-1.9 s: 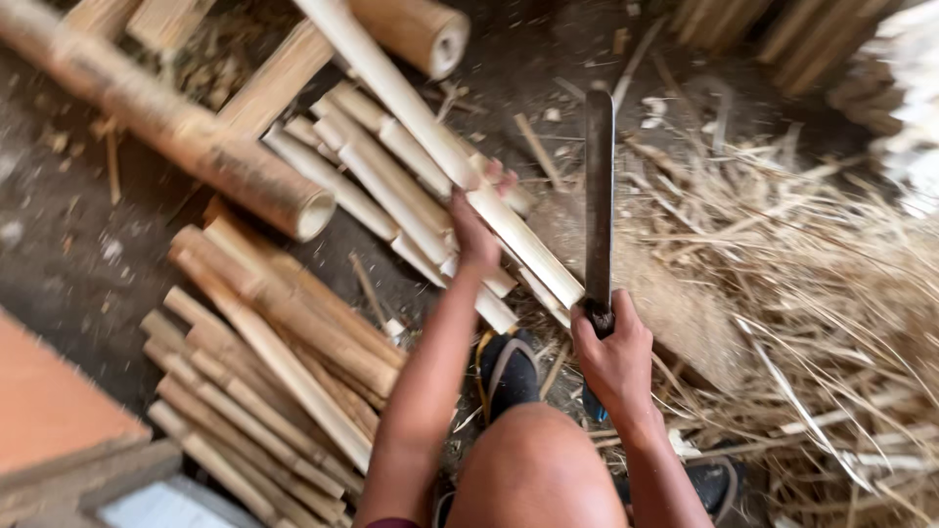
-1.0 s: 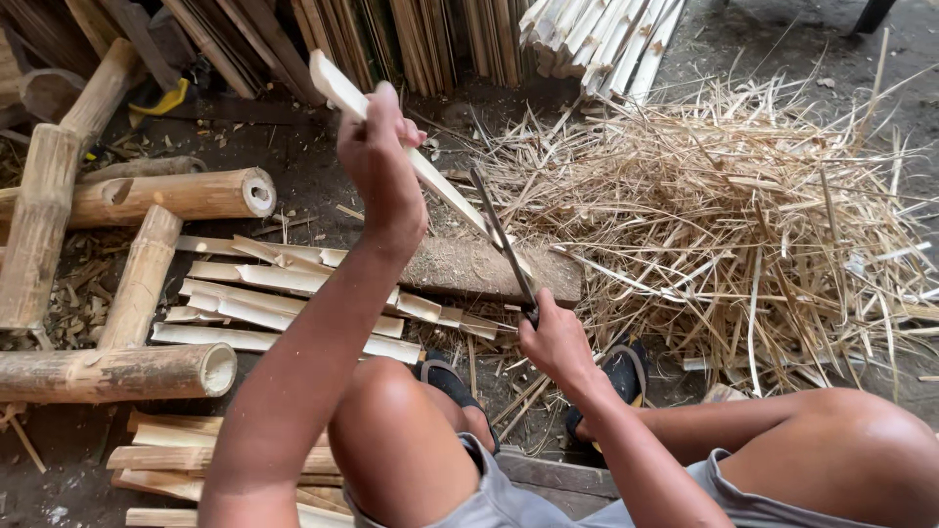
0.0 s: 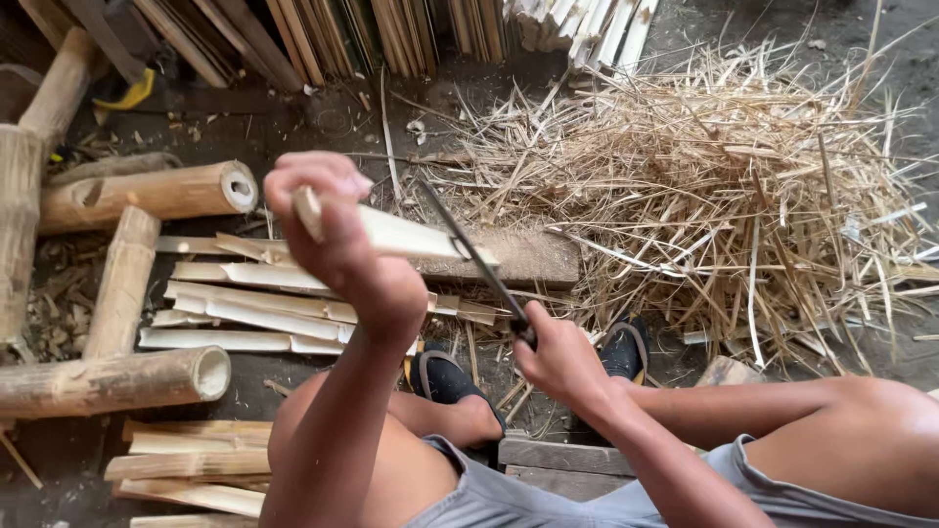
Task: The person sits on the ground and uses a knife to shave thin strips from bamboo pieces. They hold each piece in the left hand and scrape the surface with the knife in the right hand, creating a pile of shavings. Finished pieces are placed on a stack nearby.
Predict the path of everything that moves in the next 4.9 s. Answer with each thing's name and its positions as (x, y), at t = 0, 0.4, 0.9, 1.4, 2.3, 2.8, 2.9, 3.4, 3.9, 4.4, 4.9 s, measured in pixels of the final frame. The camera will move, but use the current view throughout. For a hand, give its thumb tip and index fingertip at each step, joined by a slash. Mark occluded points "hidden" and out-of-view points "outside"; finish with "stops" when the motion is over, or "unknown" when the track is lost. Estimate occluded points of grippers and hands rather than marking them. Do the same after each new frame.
long dark-bladed knife: (481, 267) (442, 267) (418, 267) (478, 271) (518, 277) (422, 243) (453, 241) (439, 235) (408, 248) (472, 260) (499, 259)
long pale bamboo slat: (396, 238) (381, 250) (387, 248) (370, 247) (359, 232) (412, 258) (411, 254) (398, 250) (380, 244) (372, 243) (357, 226)
left hand: (339, 199)/(348, 211) (267, 231)/(297, 237) (296, 228)/(318, 231) (251, 219)/(287, 226) (214, 211)/(251, 214) (339, 254)/(351, 258) (325, 258)/(337, 258) (311, 242)/(325, 247) (278, 235)/(297, 238) (258, 224)/(283, 231) (223, 200)/(254, 206)
right hand: (523, 350)/(534, 339) (487, 358)/(499, 341) (485, 339)/(492, 321) (501, 326)/(502, 314) (532, 325)/(540, 312) (486, 335)/(499, 318) (486, 341)/(499, 320) (478, 340)/(490, 324) (469, 329)/(479, 314) (487, 307)/(489, 294) (512, 305)/(519, 289)

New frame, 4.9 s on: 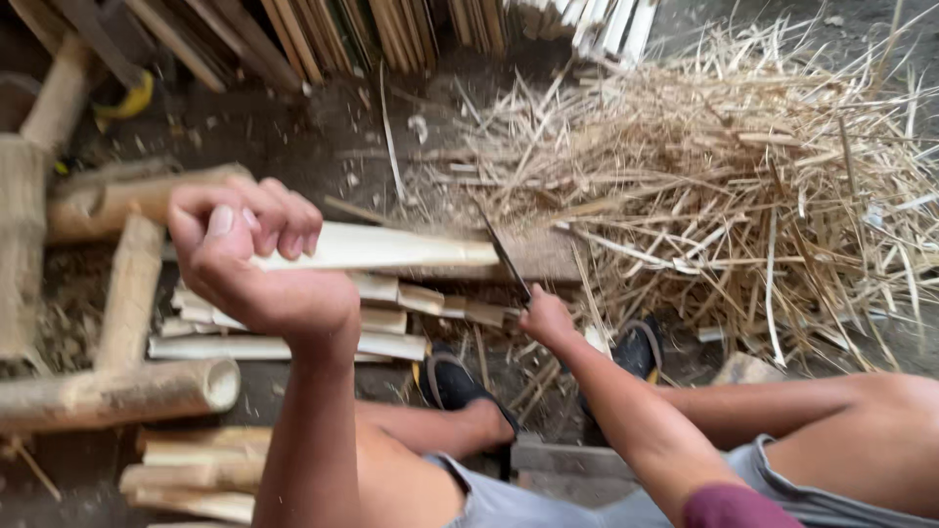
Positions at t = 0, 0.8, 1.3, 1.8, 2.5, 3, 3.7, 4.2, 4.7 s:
long dark-bladed knife: (508, 264) (460, 268) (462, 267) (484, 271) (518, 265) (490, 260) (545, 287) (482, 262) (477, 258)
long pale bamboo slat: (359, 246) (397, 258) (388, 251) (374, 240) (362, 238) (368, 255) (397, 213) (371, 212) (351, 198)
left hand: (222, 226)/(254, 230) (284, 223)/(334, 271) (261, 199)/(313, 249) (215, 185)/(273, 220) (173, 179)/(235, 211) (187, 205)/(256, 239) (338, 177)/(327, 167) (312, 171)/(291, 188) (281, 154)/(256, 170)
right hand: (521, 311)/(529, 295) (511, 376)/(522, 356) (521, 361)/(529, 338) (513, 333)/(523, 315) (547, 318)/(548, 304) (516, 334)/(524, 319) (555, 340)/(562, 323) (514, 338)/(521, 324) (523, 332)/(531, 322)

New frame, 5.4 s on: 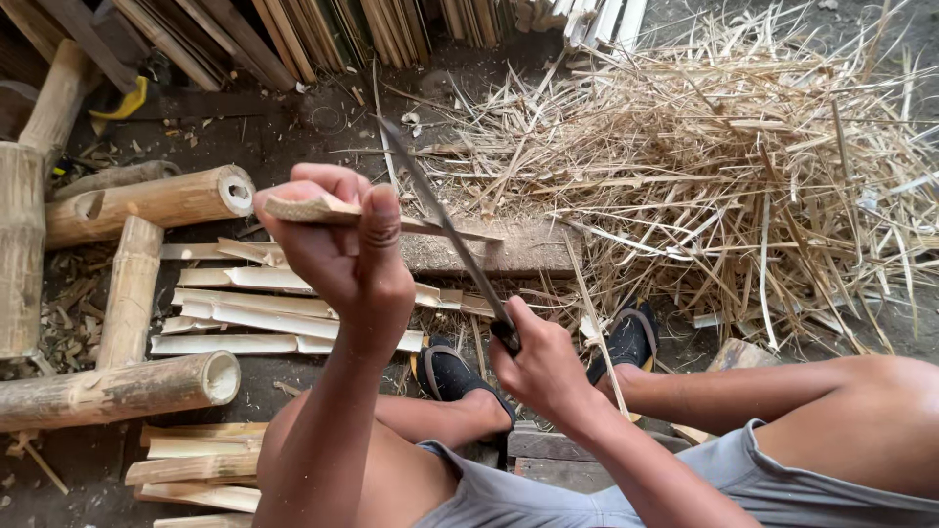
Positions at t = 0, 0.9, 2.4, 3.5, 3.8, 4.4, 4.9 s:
long dark-bladed knife: (453, 238) (474, 244) (598, 269) (455, 270) (454, 256) (380, 264) (437, 267)
long pale bamboo slat: (384, 223) (339, 208) (439, 372) (358, 246) (352, 253) (330, 241) (322, 239)
left hand: (378, 189)/(333, 203) (286, 162)/(255, 170) (494, 275)/(492, 271) (253, 228)/(284, 218) (235, 229)/(286, 238) (203, 227)/(251, 227) (190, 206)/(241, 218)
right hand: (492, 325)/(503, 314) (500, 322)/(503, 311) (586, 311)/(597, 307) (484, 344)/(493, 325) (485, 334)/(494, 310) (472, 338)/(475, 317) (490, 320)/(493, 305)

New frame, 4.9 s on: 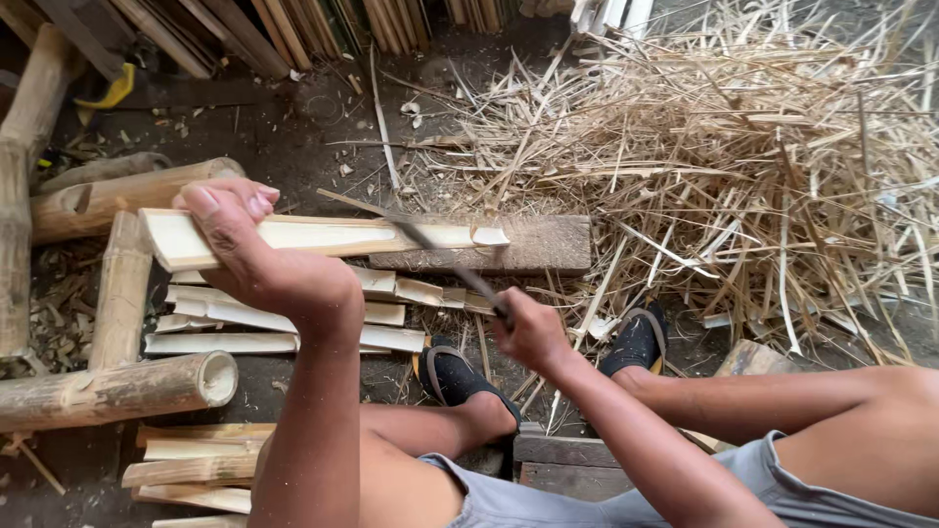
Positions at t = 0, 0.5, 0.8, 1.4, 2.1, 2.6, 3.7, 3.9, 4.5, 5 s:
long dark-bladed knife: (448, 260) (532, 265) (455, 269) (503, 254) (542, 262) (481, 267) (499, 250) (452, 250) (517, 261) (455, 241)
long pale bamboo slat: (330, 236) (337, 224) (371, 248) (344, 236) (348, 221) (374, 241) (364, 236) (343, 225) (341, 226) (378, 209)
left hand: (192, 201)/(245, 214) (177, 176)/(231, 194) (265, 211)/(304, 250) (206, 203)/(262, 244) (175, 202)/(252, 185) (234, 184)/(290, 237) (252, 188)/(279, 234) (216, 178)/(248, 226) (203, 163)/(234, 206) (357, 169)/(329, 173)
right hand: (501, 315)/(505, 299) (547, 315)/(560, 298) (490, 337)/(502, 322) (517, 296)/(520, 279) (552, 315)/(567, 294) (504, 319)/(513, 302) (522, 318)/(533, 303) (517, 328)/(520, 307) (535, 311)/(543, 295) (514, 338)/(520, 321)

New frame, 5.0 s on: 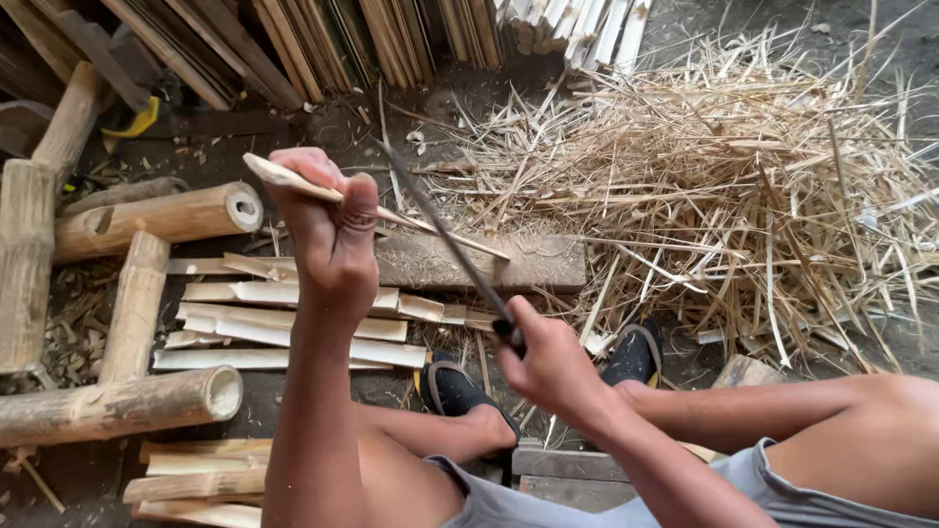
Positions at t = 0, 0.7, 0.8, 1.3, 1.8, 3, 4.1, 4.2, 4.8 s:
long dark-bladed knife: (453, 249) (510, 258) (529, 270) (478, 241) (529, 259) (355, 319) (286, 340) (278, 333) (386, 265)
long pale bamboo slat: (381, 213) (331, 194) (334, 203) (384, 203) (333, 187) (139, 358) (143, 382) (268, 349) (268, 349)
wide curved bamboo slat: hidden hidden hidden hidden hidden hidden (224, 340) (224, 340) (216, 225)
left hand: (363, 174)/(336, 179) (293, 152)/(274, 174) (292, 150)/(274, 174) (354, 148)/(326, 158) (266, 117)/(241, 126) (264, 359)/(272, 363) (259, 355)/(270, 357) (260, 356)/(273, 357) (236, 239)/(249, 237)
right hand: (509, 343)/(516, 326) (538, 321)/(540, 302) (548, 314)/(551, 296) (503, 319)/(513, 309) (544, 310)/(549, 296) (396, 367)/(403, 354) (320, 380)/(335, 369) (317, 375)/(329, 366) (410, 336)/(424, 329)

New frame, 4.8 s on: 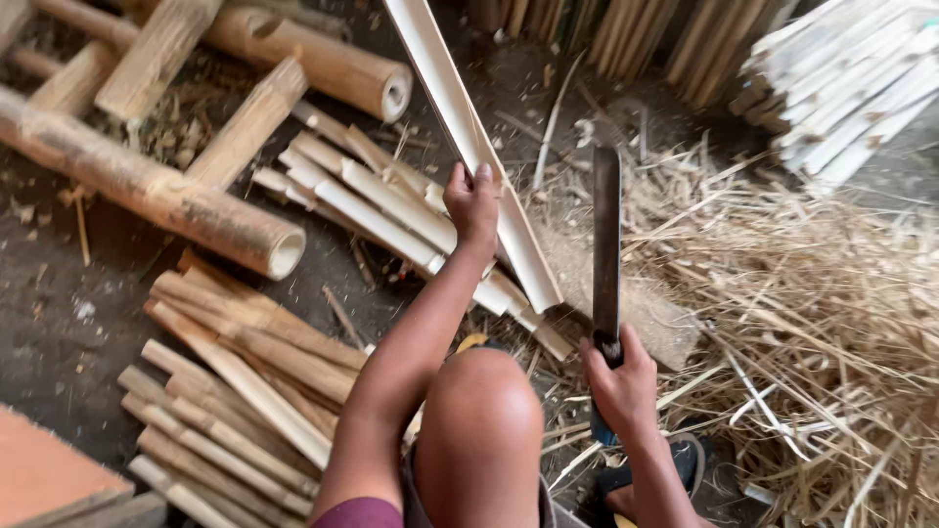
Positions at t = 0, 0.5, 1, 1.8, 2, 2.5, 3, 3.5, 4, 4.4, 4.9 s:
long dark-bladed knife: (606, 271) (649, 320) (707, 377) (698, 339) (676, 309) (704, 364) (720, 372) (685, 327) (706, 336) (705, 354) (706, 363)
wide curved bamboo slat: (469, 139) (604, 186) (696, 282) (724, 298) (749, 320) (774, 324) (755, 325) (807, 365) (817, 385) (783, 376) (767, 345)
left hand: (484, 163)/(488, 167) (629, 171)/(627, 187) (721, 187)/(716, 202) (738, 221)/(745, 222) (773, 255)/(768, 257) (794, 281)/(778, 278) (775, 267)/(765, 267) (862, 339)/(830, 307) (891, 371)/(839, 344) (834, 351)/(795, 326) (796, 320)/(775, 298)
right hand: (587, 345)/(598, 346) (635, 408)/(647, 402) (693, 455)/(698, 453) (687, 425)/(698, 418) (678, 419)/(703, 408) (691, 420)/(701, 412) (706, 415)/(723, 409) (707, 447)/(725, 439) (705, 487)/(724, 484) (714, 480)/(746, 474) (699, 441)/(719, 438)

